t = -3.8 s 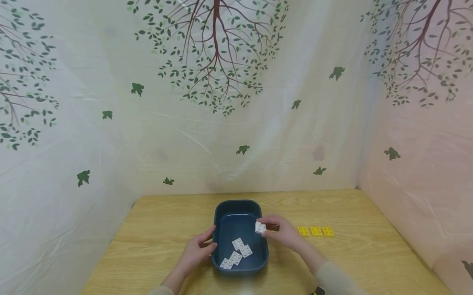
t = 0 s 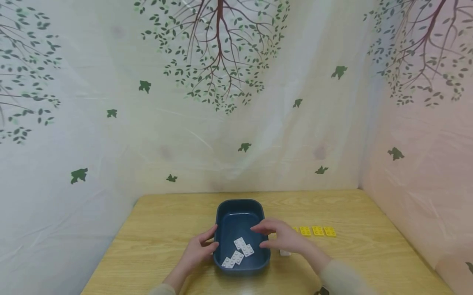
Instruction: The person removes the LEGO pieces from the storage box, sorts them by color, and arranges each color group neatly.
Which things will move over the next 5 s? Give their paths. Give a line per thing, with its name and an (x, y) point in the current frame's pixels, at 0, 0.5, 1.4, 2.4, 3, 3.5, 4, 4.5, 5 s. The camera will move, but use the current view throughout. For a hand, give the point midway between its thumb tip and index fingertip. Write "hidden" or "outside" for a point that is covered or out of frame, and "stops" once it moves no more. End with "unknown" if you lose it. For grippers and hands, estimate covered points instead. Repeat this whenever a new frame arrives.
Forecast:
white square LEGO piece: (228, 263) (228, 263) (228, 263) (233, 259) (231, 255) (230, 251) (234, 243) (250, 231) (266, 229)
left hand: (219, 234) (218, 240) (225, 226) (226, 227) unknown
right hand: (255, 237) (236, 253) (236, 246) (238, 253) (236, 249) (234, 246) (239, 240) (253, 228) (268, 226)

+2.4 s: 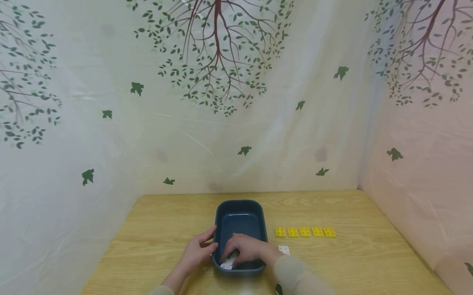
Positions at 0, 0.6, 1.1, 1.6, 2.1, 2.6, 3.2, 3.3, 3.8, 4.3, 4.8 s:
white square LEGO piece: (227, 265) (226, 261) (224, 257) (228, 250) (244, 240) (261, 241) (286, 247) (289, 249) (299, 253) stops
right hand: (227, 263) (227, 258) (225, 255) (229, 250) (244, 241) (261, 241) (286, 247) (289, 248) (299, 253) stops

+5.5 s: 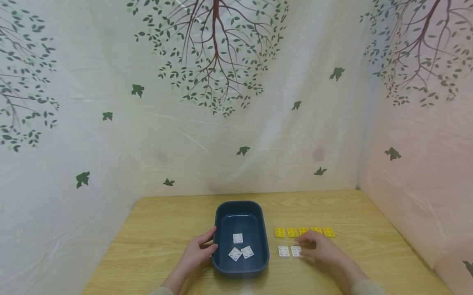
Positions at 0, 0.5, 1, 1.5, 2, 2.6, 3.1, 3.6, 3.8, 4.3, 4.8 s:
right hand: (297, 247) (291, 238) (273, 230) (247, 228) (234, 246) (231, 252) (231, 254) (230, 257) (230, 258) (229, 259) (230, 253)

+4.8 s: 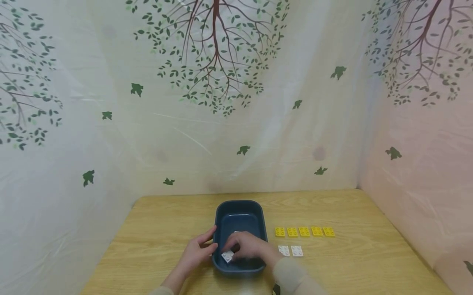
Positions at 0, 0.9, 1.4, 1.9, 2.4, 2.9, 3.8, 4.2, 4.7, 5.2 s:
white square LEGO piece: (228, 256) (238, 249) (252, 244) (266, 243) (285, 243) (303, 250) (311, 256) stops
right hand: (227, 255) (237, 249) (251, 245) (265, 242) (284, 243) (301, 249) (311, 258) (309, 256) (297, 241) (272, 232)

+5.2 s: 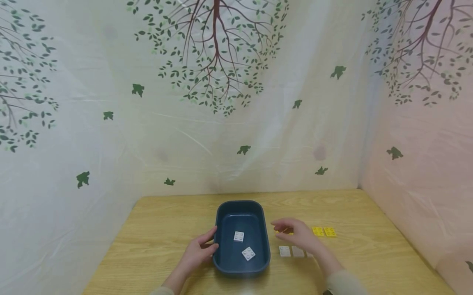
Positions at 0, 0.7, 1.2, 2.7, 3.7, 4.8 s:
right hand: (275, 229) (242, 228) (233, 228) (234, 235) (233, 240) (230, 233)

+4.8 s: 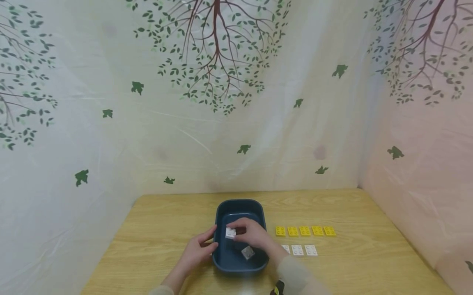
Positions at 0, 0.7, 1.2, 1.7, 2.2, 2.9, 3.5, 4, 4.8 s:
white square LEGO piece: (231, 233) (255, 235) (281, 236) (307, 239) (322, 243) (325, 248) stops
right hand: (230, 232) (255, 233) (280, 235) (306, 237) (322, 241) (325, 250) (325, 250) (324, 245) (278, 234)

